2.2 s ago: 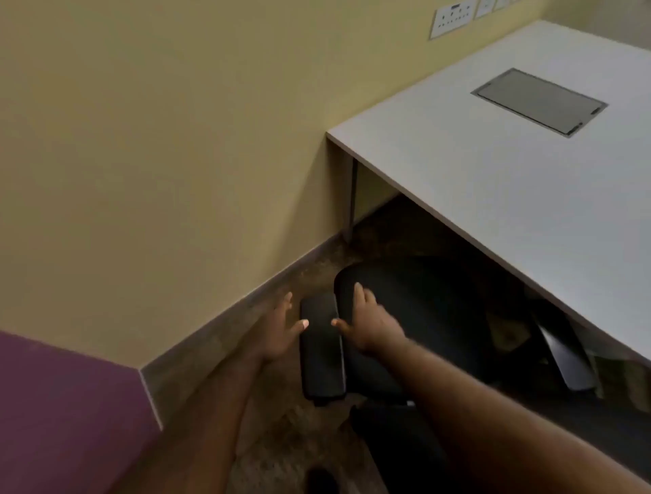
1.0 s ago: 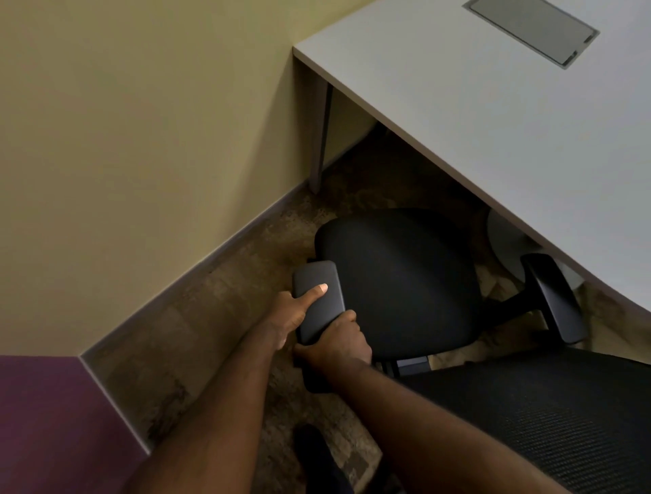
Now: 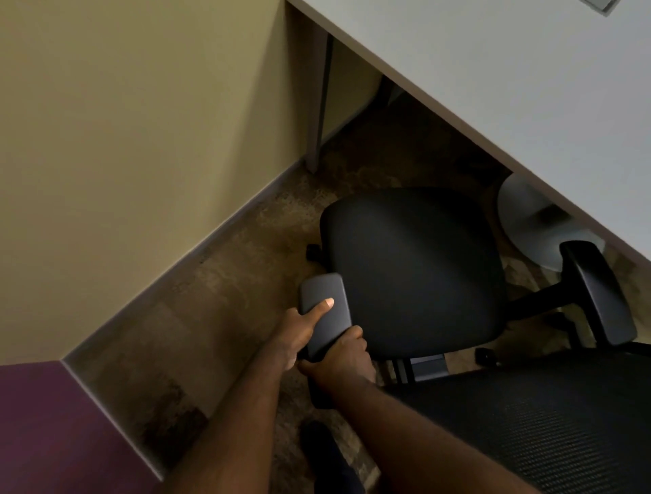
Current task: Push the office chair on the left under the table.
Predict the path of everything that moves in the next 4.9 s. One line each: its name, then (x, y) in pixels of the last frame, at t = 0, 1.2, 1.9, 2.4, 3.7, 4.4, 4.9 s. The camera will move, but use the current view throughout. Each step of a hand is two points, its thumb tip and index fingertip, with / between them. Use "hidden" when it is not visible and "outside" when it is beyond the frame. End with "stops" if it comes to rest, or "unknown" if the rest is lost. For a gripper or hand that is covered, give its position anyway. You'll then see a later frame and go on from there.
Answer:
black mesh-back office chair: (442, 326) (465, 366) (465, 366) (504, 368) (464, 249) (441, 180) (423, 140)
left hand: (332, 298)/(310, 312) (442, 298)/(363, 237) unknown
right hand: (300, 359)/(345, 336) (494, 355)/(523, 219) unknown

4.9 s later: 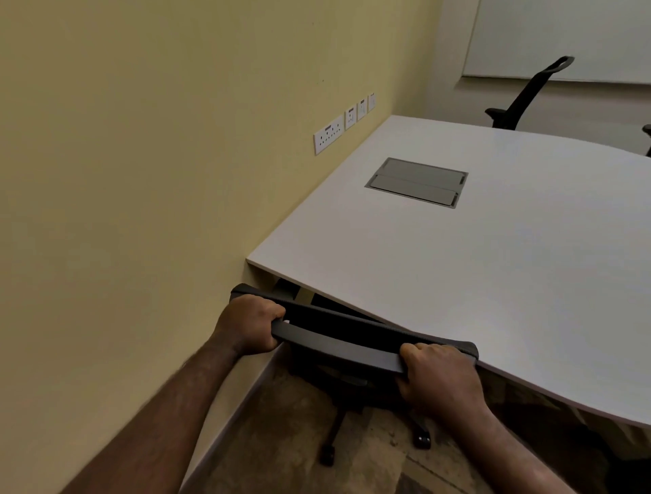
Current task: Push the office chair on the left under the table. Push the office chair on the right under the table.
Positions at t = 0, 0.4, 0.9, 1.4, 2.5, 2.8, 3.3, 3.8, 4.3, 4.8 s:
black mesh-back office chair: (346, 351) (347, 340) (351, 334) (349, 326) (574, 440) stops
left hand: (276, 334)/(271, 327) (262, 301)/(263, 292) (270, 289)/(268, 278) (272, 280)/(270, 271) (346, 280)/(341, 254) (421, 314)/(420, 271) outside/(648, 355) outside outside outside
right hand: (401, 383)/(414, 376) (367, 338)/(379, 338) (373, 323)/(384, 322) (368, 315)/(380, 316) (397, 319)/(436, 285) (486, 357)/(543, 321) outside unknown

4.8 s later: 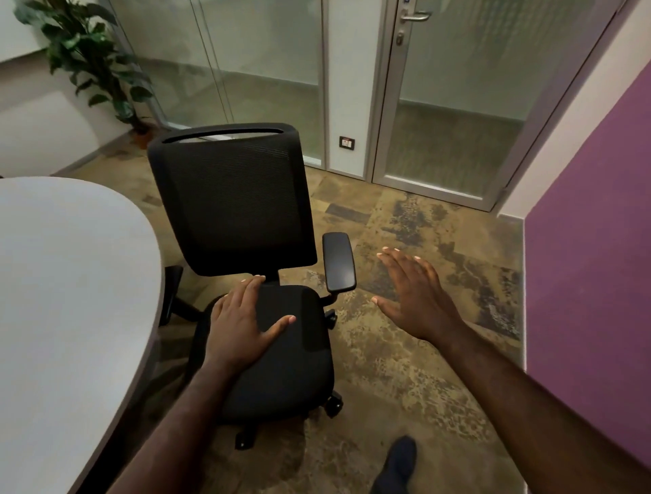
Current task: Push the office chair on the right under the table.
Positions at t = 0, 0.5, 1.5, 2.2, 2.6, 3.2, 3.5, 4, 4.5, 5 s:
left hand: (290, 313)/(261, 275) (345, 269)/(311, 250) (345, 260)/(318, 259) (343, 270)/(339, 277) (340, 275)/(335, 280) (339, 286)/(336, 291) (340, 291)/(337, 295) (336, 294)/(334, 302) (340, 276)/(319, 289) (314, 224)/(283, 227)
right hand: (375, 296)/(382, 252) (402, 254)/(397, 219) (355, 245)/(330, 230) (351, 258)/(320, 254) (351, 257)/(323, 255) (351, 268)/(323, 265) (353, 273)/(325, 269) (351, 268)/(319, 260) (335, 248)/(306, 234) (326, 178)/(300, 159)

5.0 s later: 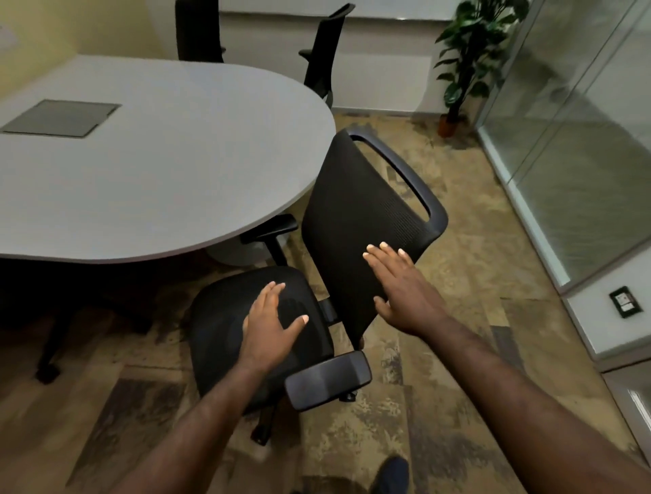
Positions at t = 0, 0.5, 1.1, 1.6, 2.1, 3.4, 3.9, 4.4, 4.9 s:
black mesh-back office chair: (320, 290) (320, 290) (320, 290) (320, 290) (315, 289) (297, 299) (259, 300) (229, 287) (206, 281)
left hand: (304, 316)/(281, 283) (378, 230)/(347, 206) (429, 181)/(400, 162) (433, 171)/(390, 163) (427, 173)/(396, 178) (365, 276)/(366, 280) (272, 285)/(265, 288) (189, 264)/(179, 263) (132, 255)/(123, 252)
right hand: (376, 297)/(367, 251) (465, 202)/(445, 170) (448, 171)/(434, 137) (403, 157)/(387, 126) (383, 161)/(365, 150) (390, 220)/(387, 214) (337, 233)/(333, 228) (273, 226)/(274, 219) (226, 224)/(228, 218)

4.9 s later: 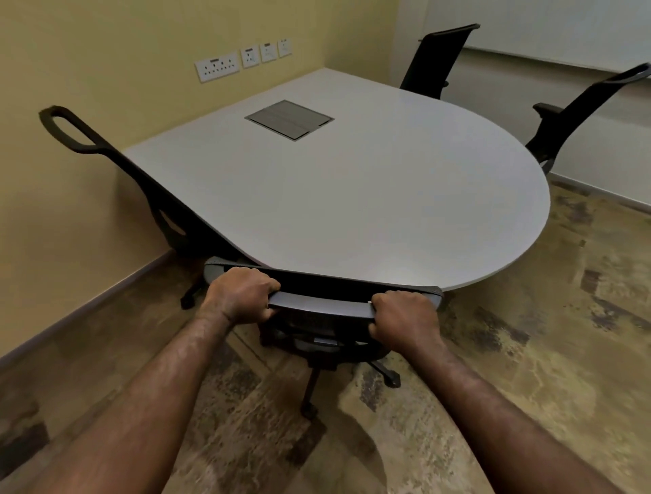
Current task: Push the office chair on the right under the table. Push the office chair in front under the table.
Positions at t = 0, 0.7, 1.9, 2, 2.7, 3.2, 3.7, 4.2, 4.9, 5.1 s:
black mesh-back office chair: (323, 321) (303, 295) (295, 309) (297, 312) (329, 327) (336, 309) stops
left hand: (274, 306)/(268, 298) (242, 265)/(240, 256) (239, 259)/(232, 261) (236, 261)/(231, 261) (230, 282)/(224, 271) (249, 270)/(244, 256) (256, 270)/(249, 257) (284, 257)/(280, 234) (473, 226)/(465, 196) (535, 230)/(533, 188)
right hand: (376, 322)/(382, 317) (330, 286)/(337, 281) (336, 301)/(342, 289) (333, 305)/(340, 293) (334, 323)/(336, 317) (353, 295)/(357, 288) (357, 294)/(361, 288) (336, 288)/(367, 255) (580, 289)/(642, 250) outside

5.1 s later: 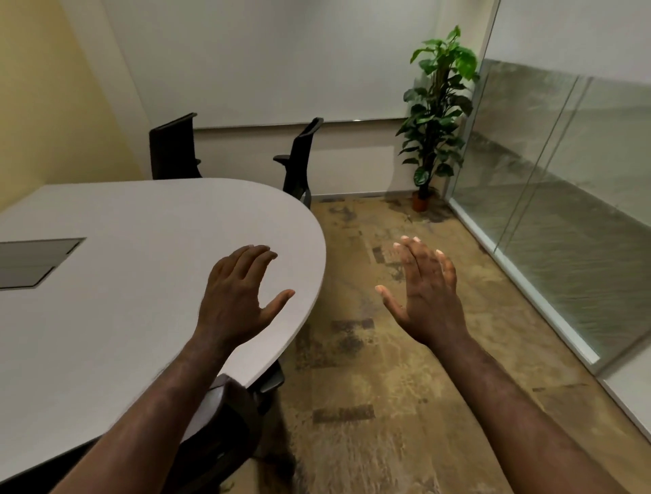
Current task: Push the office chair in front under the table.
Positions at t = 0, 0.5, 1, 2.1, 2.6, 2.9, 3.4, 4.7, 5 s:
left hand: (289, 289)/(271, 256) (366, 229)/(347, 203) (377, 189)/(356, 175) (371, 157)/(354, 149) (361, 136)/(345, 132) (358, 122)/(341, 116) (339, 110)/(324, 103) (311, 109)/(297, 108) (304, 125)/(292, 124)
right hand: (382, 287)/(400, 245) (426, 235)/(448, 208) (435, 198)/(454, 178) (402, 151)/(405, 140) (383, 135)/(383, 125) (374, 123)/(372, 113) (347, 114)/(343, 105) (307, 117)/(298, 112) (300, 125)/(290, 122)

